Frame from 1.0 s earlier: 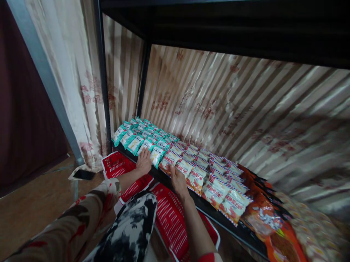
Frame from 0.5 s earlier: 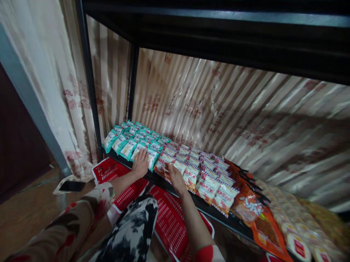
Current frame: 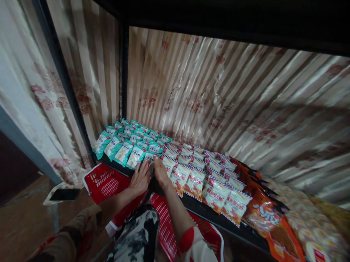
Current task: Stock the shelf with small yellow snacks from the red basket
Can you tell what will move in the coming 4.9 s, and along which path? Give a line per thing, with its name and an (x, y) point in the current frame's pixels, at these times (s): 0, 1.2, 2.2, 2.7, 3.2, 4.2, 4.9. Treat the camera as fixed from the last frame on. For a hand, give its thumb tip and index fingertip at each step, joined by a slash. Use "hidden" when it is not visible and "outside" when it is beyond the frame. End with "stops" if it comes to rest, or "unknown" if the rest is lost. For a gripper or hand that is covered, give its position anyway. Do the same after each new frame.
left hand: (150, 177)/(152, 165) (162, 176)/(165, 166) (176, 177)/(177, 167) (174, 175)/(176, 167) (174, 173)/(176, 165) (180, 167)/(179, 160) (178, 164)/(177, 157)
right hand: (156, 157)/(152, 156) (163, 141)/(162, 141) (180, 154)/(175, 153) (179, 150)/(175, 152) unknown

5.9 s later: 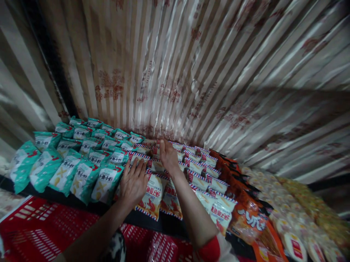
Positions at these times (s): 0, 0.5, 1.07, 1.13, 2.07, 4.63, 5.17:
left hand: (148, 174)/(148, 163) (149, 179)/(148, 166) (157, 211)/(159, 193) (157, 211)/(158, 193) (158, 210)/(160, 191) (176, 179)/(171, 168) unknown
right hand: (162, 140)/(159, 139) (162, 213)/(161, 197) (165, 204)/(161, 191) (169, 200)/(164, 188) (162, 165)/(161, 160) (170, 145)/(171, 142) (165, 143)/(165, 144)

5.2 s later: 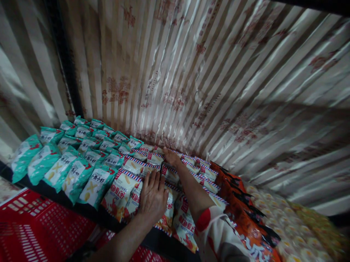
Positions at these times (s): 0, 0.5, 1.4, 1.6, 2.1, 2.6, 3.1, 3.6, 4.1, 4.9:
white shrimp snack packet with striped edges: (168, 210) (168, 210) (162, 204) (162, 202) (161, 208) (159, 204) (159, 204) (162, 208) (157, 209) (157, 209)

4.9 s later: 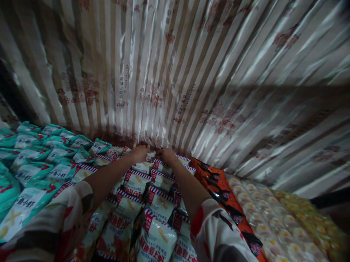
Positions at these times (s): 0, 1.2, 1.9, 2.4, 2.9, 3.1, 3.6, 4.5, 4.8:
white shrimp snack packet with striped edges: (185, 244) (185, 244) (185, 244) (185, 244) (185, 244) (185, 244) (185, 244) (185, 244) outside
left hand: (146, 155)/(150, 154) (156, 162)/(158, 164) (159, 175)/(157, 176) (154, 172)/(154, 174) (158, 191)/(158, 193) (155, 196)/(155, 196) (148, 192)/(149, 196) (148, 191)/(148, 195) (159, 239)/(163, 229)
right hand: (159, 156)/(156, 155) (167, 165)/(164, 165) (166, 165)/(163, 163) (168, 177)/(164, 175) (167, 176)/(164, 176) (167, 175)/(165, 175) (163, 179)/(160, 179) outside/(160, 245) outside/(158, 242)

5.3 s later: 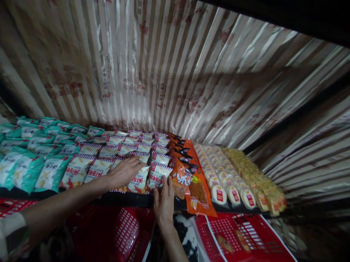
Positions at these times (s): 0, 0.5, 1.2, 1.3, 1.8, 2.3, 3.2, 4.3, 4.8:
left hand: (137, 171)/(146, 166) (144, 170)/(151, 163) (157, 156)/(157, 158) (157, 156)/(157, 157) (158, 151)/(158, 152) (156, 174)/(162, 167) (154, 184)/(157, 173) (155, 186)/(158, 174) (155, 186)/(158, 174)
right hand: (157, 188)/(163, 176) (155, 188)/(158, 176) (156, 185)/(160, 173) (155, 181)/(162, 169) (153, 173)/(162, 163) (154, 174)/(162, 164) (162, 147)/(161, 142) (165, 137)/(161, 135) (160, 136)/(158, 137)

